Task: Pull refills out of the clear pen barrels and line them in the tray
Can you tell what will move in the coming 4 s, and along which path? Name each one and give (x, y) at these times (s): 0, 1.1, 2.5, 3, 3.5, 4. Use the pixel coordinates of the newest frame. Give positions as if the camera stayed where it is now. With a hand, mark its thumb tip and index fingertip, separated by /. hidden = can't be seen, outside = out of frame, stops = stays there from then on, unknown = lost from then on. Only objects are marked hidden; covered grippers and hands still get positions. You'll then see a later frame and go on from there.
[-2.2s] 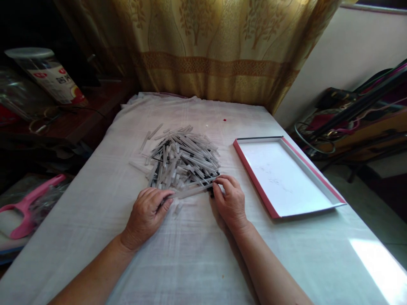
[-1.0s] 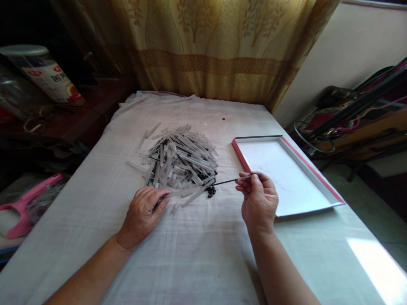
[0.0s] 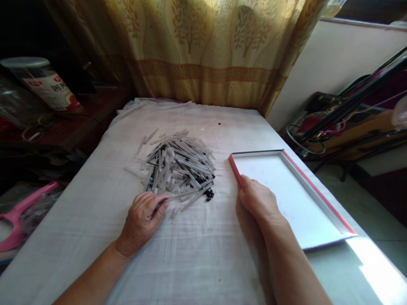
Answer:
red-edged white cardboard tray: (289, 197) (287, 208) stops
clear pen barrel: (177, 197) (168, 191) (174, 193) (176, 194) (181, 199) (182, 201)
small black pen end plug: hidden (211, 180) (197, 186) (197, 188) (203, 197) (204, 197)
left hand: (165, 203)/(169, 198) (158, 197)/(161, 193) (161, 202)/(166, 196) (162, 201)/(167, 196) (167, 204)/(170, 200) (168, 205)/(172, 202)
right hand: (243, 186)/(238, 184) (213, 181)/(207, 179) (197, 189)/(196, 185) (199, 189)/(195, 189) (206, 198)/(201, 194) (207, 200)/(201, 198)

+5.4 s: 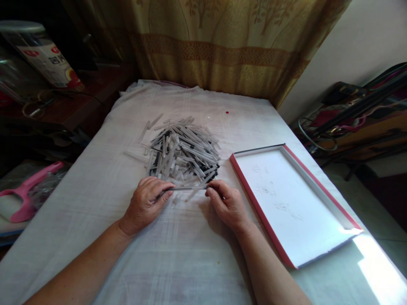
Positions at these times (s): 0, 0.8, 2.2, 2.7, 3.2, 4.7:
clear pen barrel: (186, 188) (185, 188) (192, 182) (195, 183) (188, 189) (188, 189)
clear pen cap: hidden hidden hidden hidden (160, 182) (172, 188)
left hand: (171, 191)/(174, 188) (171, 191)/(169, 188) (161, 183)/(155, 175) (159, 181)/(159, 177) (163, 181)/(158, 178) (175, 188)/(173, 181)
right hand: (209, 190)/(206, 190) (210, 189)/(207, 186) (208, 185)/(204, 189) (209, 184)/(207, 188) (204, 190)/(198, 188) (201, 191)/(195, 190)

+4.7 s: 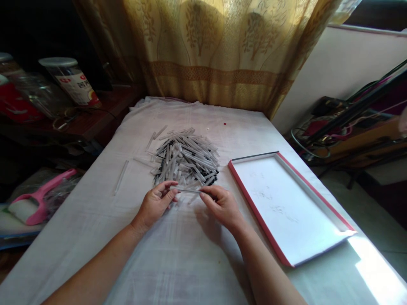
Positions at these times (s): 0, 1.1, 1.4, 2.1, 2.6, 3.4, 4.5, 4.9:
clear pen barrel: hidden hidden hidden (176, 185) (177, 185) (181, 187) (187, 189) (185, 191)
right hand: (203, 193)/(197, 192) (225, 181)/(218, 176) (207, 187)/(203, 184) (211, 185)/(208, 181) (207, 183)/(205, 183) (245, 175)/(242, 177) (220, 187)/(213, 182) (212, 192)/(208, 189)

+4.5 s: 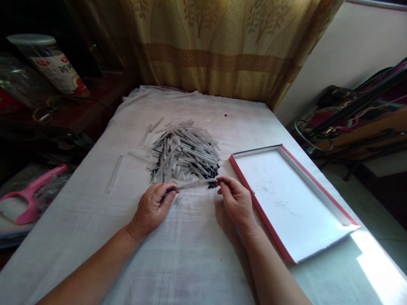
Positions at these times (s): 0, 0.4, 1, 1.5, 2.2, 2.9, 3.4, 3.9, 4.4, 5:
clear pen barrel: (186, 186) (184, 188) (187, 190) (187, 191) (187, 191) (188, 194) (187, 193) (191, 190) stops
small black pen end plug: hidden (211, 184) (208, 186) (209, 188) (208, 189) (210, 194) (208, 192) (213, 191) stops
left hand: (173, 193)/(177, 188) (174, 193)/(178, 188) (177, 195)/(180, 190) (179, 195)/(182, 191) (178, 195)/(182, 190) (179, 197)/(184, 192) (180, 197)/(182, 192) (174, 192)/(176, 189) stops
right hand: (221, 183)/(214, 178) (212, 188)/(208, 185) (209, 191)/(206, 187) (210, 191)/(206, 190) (210, 191)/(206, 191) (211, 190)/(209, 202) (209, 192)/(204, 193) (214, 188)/(213, 198) (214, 189)/(211, 188) (213, 188)/(212, 195)

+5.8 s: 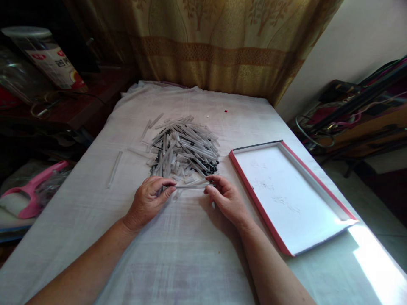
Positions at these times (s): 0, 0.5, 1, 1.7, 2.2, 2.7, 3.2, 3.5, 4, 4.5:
clear pen barrel: (191, 186) (197, 177) (194, 179) (192, 187) (193, 193) (194, 179) (251, 166) hidden hidden hidden
clear pen cap: hidden hidden (169, 177) (175, 185) (180, 193) (180, 175) (243, 159) hidden hidden hidden
left hand: (173, 188)/(174, 185) (175, 190)/(172, 185) (165, 182)/(169, 177) (173, 187)/(177, 184) (179, 194)/(180, 192) (175, 187)/(177, 174) (175, 189)/(179, 185) stops
right hand: (206, 187)/(204, 182) (215, 180)/(213, 180) (214, 182)/(212, 181) (208, 190)/(203, 187) (204, 195)/(198, 197) (213, 183)/(207, 182) (259, 174)/(255, 169) (249, 175)/(244, 173) (229, 173)/(225, 167) (216, 181)/(213, 175)

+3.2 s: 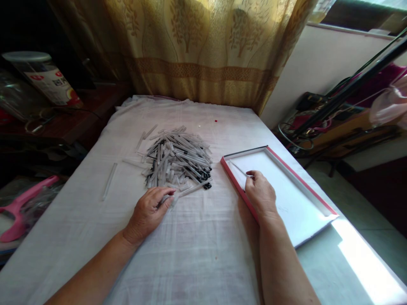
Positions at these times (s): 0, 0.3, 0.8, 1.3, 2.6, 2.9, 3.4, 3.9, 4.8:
clear pen barrel: (189, 191) (189, 191) (189, 191) (185, 191) (170, 184) (171, 184) (176, 188) (180, 189) (176, 190)
black ink refill: hidden hidden hidden hidden (206, 163) (222, 171) (212, 176) (194, 179) hidden
small black pen end plug: hidden hidden hidden hidden (221, 207) (221, 207) (221, 207) (220, 204) (220, 199)
left hand: (171, 198)/(175, 193) (171, 197)/(175, 193) (171, 197)/(176, 193) (171, 198)/(176, 193) (163, 190)/(165, 186) (162, 191)/(164, 187) (168, 194)/(170, 189) (173, 199)/(174, 193) (171, 198)/(174, 192)
right hand: (250, 178)/(246, 174) (241, 180)/(236, 178) (222, 178)/(217, 173) (210, 187)/(207, 182) (222, 163)/(221, 162) (240, 166)/(239, 167) (225, 169)/(223, 170) (198, 184)/(193, 174) (221, 198)/(218, 200)

